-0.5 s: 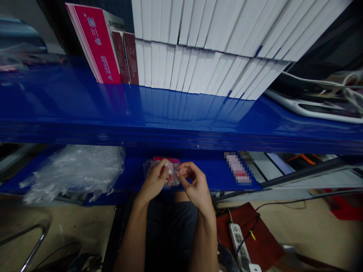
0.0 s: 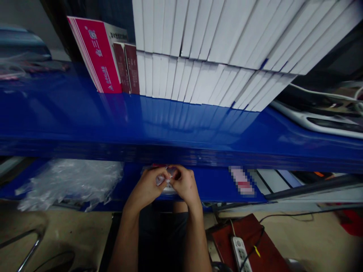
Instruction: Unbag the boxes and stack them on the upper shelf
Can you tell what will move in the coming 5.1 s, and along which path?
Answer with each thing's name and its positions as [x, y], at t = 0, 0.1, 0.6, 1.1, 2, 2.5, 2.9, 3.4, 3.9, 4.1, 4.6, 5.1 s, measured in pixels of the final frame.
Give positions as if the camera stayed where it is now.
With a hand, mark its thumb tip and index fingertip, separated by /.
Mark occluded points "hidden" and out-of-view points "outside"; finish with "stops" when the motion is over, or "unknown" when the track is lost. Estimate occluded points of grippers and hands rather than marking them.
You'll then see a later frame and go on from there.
pink and white box in clear bag: [166, 183] [168, 181] [163, 195] [162, 184] [164, 195] [163, 192] [157, 181] [166, 178] [199, 164] [210, 157] [216, 159] [216, 159]
left hand: [167, 179]/[171, 181] [167, 173]/[170, 174] [165, 182]/[169, 185] [167, 174]/[170, 175] [159, 188]/[157, 189] [159, 169]/[154, 169] [144, 169]/[143, 173] [152, 172]/[148, 175] [191, 167]/[191, 159] [199, 176]/[199, 167] [190, 177]/[193, 174] [88, 175]/[93, 170]
right hand: [170, 177]/[169, 172] [170, 171]/[170, 172] [166, 182]/[164, 179] [165, 168]/[160, 166] [168, 180]/[169, 175] [165, 190]/[166, 188] [182, 167]/[179, 168] [194, 184]/[190, 185] [196, 178]/[198, 164] [205, 169]/[210, 158] [197, 170]/[198, 163] [111, 181]/[110, 177]

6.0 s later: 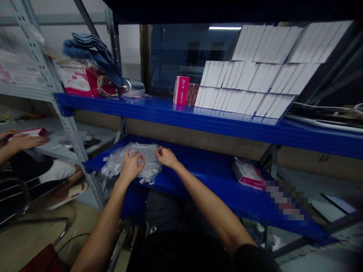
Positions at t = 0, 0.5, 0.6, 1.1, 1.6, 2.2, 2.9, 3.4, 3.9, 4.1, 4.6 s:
clear plastic bag: hidden hidden hidden [163, 155] [177, 162] [191, 164] [195, 169] [202, 173] [204, 180] [202, 181] [206, 179]
left hand: [144, 160]/[144, 160] [149, 158]/[151, 155] [149, 158]/[151, 155] [152, 160]/[153, 159] [166, 162]/[169, 159] [171, 163]/[176, 151] [175, 175]/[181, 153] [188, 182]/[187, 156] [199, 186]/[204, 178] [193, 191]/[193, 173] [212, 153]/[213, 153]
right hand: [154, 156]/[154, 155] [152, 170]/[155, 164] [152, 174]/[154, 169] [172, 153]/[169, 151] [195, 165]/[188, 167] [216, 171]/[203, 164] [220, 172]/[212, 161] [215, 186]/[213, 166] [217, 189]/[208, 177] [222, 198]/[213, 179] [212, 161]/[213, 166]

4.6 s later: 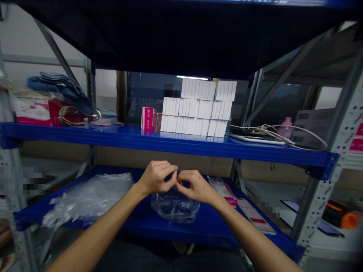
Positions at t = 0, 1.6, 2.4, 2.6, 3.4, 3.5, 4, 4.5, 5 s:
clear plastic bag: [175, 206] [175, 206] [175, 206] [175, 206] [175, 206] [175, 206] [175, 206] [175, 206] [172, 212]
magenta and white medicine box: [147, 119] [140, 118] [174, 190] [175, 190] [180, 200] [180, 200] [179, 181] [178, 190] [173, 205]
left hand: [174, 172]/[177, 172] [133, 103]/[135, 108] [162, 182]/[154, 163] [162, 184]/[157, 169] [165, 201]/[168, 185] [165, 200]/[168, 183] [172, 191]/[165, 173] [173, 195]/[168, 181] [162, 193]/[161, 192]
right hand: [176, 181]/[178, 187] [138, 111]/[141, 104] [184, 189]/[194, 165] [183, 187]/[185, 171] [187, 208]/[187, 189] [187, 206]/[187, 188] [187, 193]/[191, 175] [184, 196]/[186, 186] [183, 195]/[186, 200]

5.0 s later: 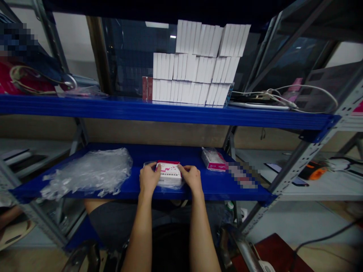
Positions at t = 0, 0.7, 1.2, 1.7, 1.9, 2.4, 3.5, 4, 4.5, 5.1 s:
clear plastic bag: [168, 180] [171, 163] [174, 177] [172, 176] [173, 173] [167, 178] [169, 176] [165, 177] [168, 175] [169, 173]
magenta and white medicine box: [169, 174] [171, 174] [172, 183] [171, 182] [172, 180] [167, 183] [170, 182] [166, 182] [169, 180] [171, 174]
left hand: [159, 164]/[157, 163] [160, 155]/[164, 148] [177, 166]/[181, 162] [175, 161]/[172, 152] [172, 161]/[168, 156] [171, 170]/[172, 163] [167, 161]/[170, 157] [170, 168]/[171, 163] [163, 165]/[164, 162] [154, 170]/[153, 167]
right hand: [179, 165]/[182, 169] [185, 156]/[185, 147] [175, 164]/[170, 161] [174, 162]/[175, 163] [175, 163]/[177, 161] [170, 169]/[168, 163] [171, 171]/[172, 163] [170, 168]/[163, 161] [172, 162]/[171, 162] [186, 175]/[186, 176]

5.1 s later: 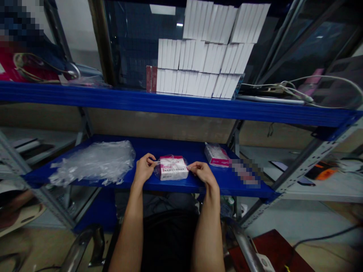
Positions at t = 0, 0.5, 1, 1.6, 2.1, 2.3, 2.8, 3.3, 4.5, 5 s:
clear plastic bag: [172, 166] [173, 169] [220, 141] [216, 145] stops
magenta and white medicine box: [174, 168] [174, 171] [220, 143] [217, 147] [217, 150] stops
clear plastic bag: hidden hidden hidden hidden hidden hidden [130, 146] [154, 144] [170, 155] [168, 166]
left hand: [157, 163]/[156, 160] [164, 160]/[166, 157] [205, 149]/[203, 140] [206, 171]/[209, 166] [112, 150]/[115, 148] [101, 150]/[105, 148] [120, 148]/[127, 146] [153, 158]/[162, 134] [161, 164]/[163, 147] [148, 180]/[157, 164]
right hand: [188, 169]/[188, 170] [179, 189]/[176, 162] [217, 142]/[227, 137] [209, 143]/[220, 137] [134, 151]/[131, 152] [118, 166]/[118, 163] [137, 136]/[130, 138] [169, 148]/[163, 148] [182, 154]/[175, 148] [194, 179]/[183, 159]

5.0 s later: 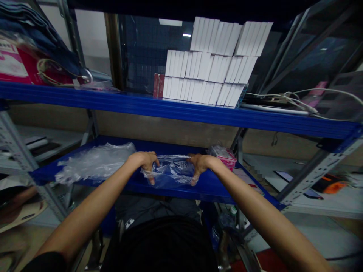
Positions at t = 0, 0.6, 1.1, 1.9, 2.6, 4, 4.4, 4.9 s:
clear plastic bag: [171, 170] [174, 179] [172, 172] [172, 169] stops
slim pale pink and maroon box: [156, 85] [156, 85] [156, 85] [156, 85] hidden [171, 156] [176, 158] [172, 151]
left hand: [150, 184]/[160, 168] [169, 176]/[162, 176] [170, 165]/[168, 163] [143, 88]/[143, 78] [145, 92]/[146, 84] [157, 160]/[160, 147] [159, 159]/[164, 154] [159, 153]/[154, 147]
right hand: [196, 185]/[186, 164] [186, 180]/[189, 176] [188, 180]/[184, 169] [155, 62]/[156, 66] [144, 74]/[143, 73] [185, 161]/[187, 153] [191, 159]/[192, 152] [188, 154]/[191, 152]

